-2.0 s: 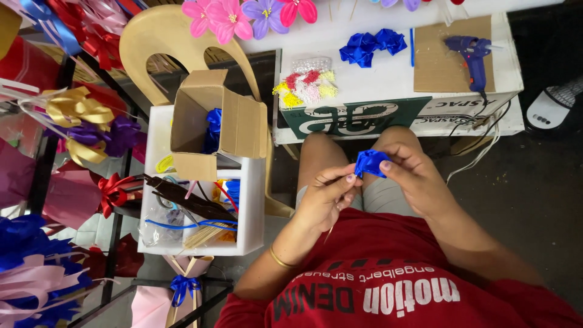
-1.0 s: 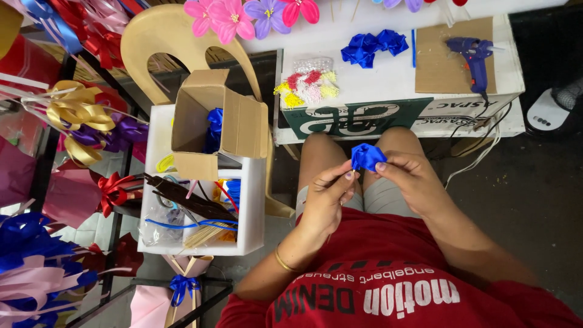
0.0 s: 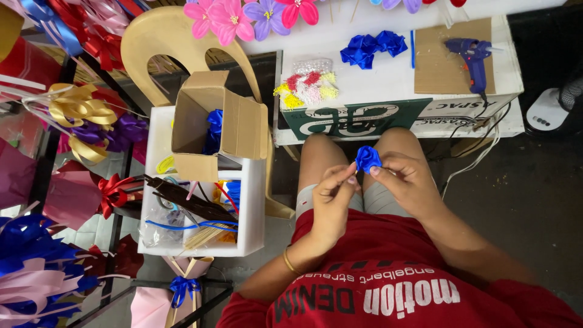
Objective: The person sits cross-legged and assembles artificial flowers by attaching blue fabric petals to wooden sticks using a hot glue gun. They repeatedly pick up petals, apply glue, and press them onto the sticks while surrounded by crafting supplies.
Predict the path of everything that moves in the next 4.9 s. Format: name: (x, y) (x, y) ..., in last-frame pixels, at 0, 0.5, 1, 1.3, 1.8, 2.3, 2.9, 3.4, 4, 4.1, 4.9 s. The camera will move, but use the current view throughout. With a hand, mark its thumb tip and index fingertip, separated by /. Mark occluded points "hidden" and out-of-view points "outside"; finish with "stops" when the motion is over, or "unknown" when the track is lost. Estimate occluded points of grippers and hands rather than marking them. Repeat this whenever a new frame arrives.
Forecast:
right hand: (371, 168)/(373, 178) (367, 172)/(369, 180) (356, 180)/(365, 182) (354, 178)/(366, 183) (353, 178)/(364, 181) (359, 173)/(369, 179) (365, 171)/(377, 179) (366, 170)/(380, 181) (360, 176)/(376, 185) stops

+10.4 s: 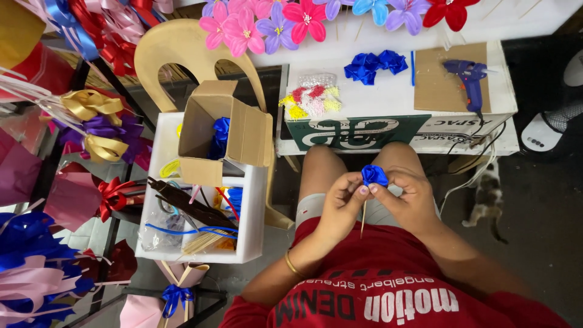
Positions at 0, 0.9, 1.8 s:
blue satin rose on a wooden stick: (374, 177) (361, 168) (356, 167)
left hand: (365, 185)/(369, 174) (353, 175)/(354, 168) (353, 178)/(353, 168)
right hand: (366, 182)/(378, 193) (364, 187)/(364, 181) (385, 167)/(376, 165)

